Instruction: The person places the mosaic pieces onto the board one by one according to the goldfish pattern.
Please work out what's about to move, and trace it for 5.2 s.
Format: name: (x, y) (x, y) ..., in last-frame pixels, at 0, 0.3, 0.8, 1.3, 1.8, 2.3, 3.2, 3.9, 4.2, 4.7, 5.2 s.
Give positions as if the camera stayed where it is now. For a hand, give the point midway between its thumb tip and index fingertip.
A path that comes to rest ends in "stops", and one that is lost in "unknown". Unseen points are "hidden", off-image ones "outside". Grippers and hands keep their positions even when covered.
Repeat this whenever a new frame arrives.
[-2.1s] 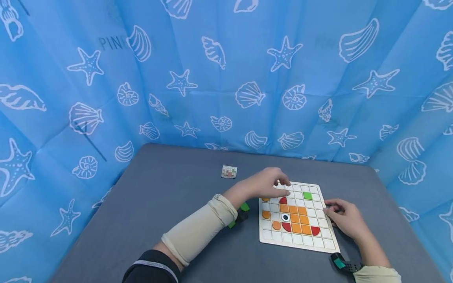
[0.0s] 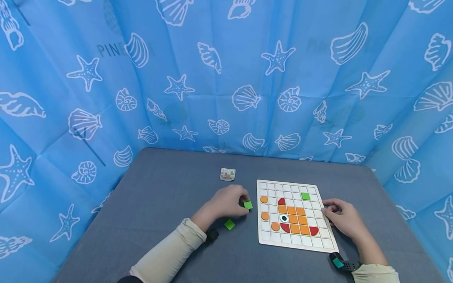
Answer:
green square mosaic tile: (248, 205) (262, 200) (287, 196) (306, 200) (307, 203) stops
left hand: (253, 207) (267, 203) (292, 199) (310, 202) (311, 204) (311, 205) (310, 202) (259, 202) (245, 216) (236, 227) (237, 228)

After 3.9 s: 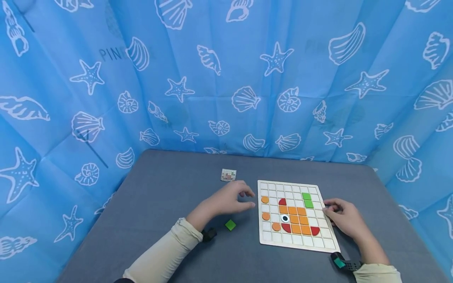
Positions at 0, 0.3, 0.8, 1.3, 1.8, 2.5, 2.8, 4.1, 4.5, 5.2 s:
green square mosaic tile: (231, 225) (231, 225) (230, 225) (231, 226) (248, 218) (290, 205) (303, 199) (309, 204) (314, 204) (317, 205)
left hand: (259, 202) (246, 216) (237, 227) (237, 228) (254, 221) (297, 208) (310, 202) (313, 207) (317, 207) (319, 209)

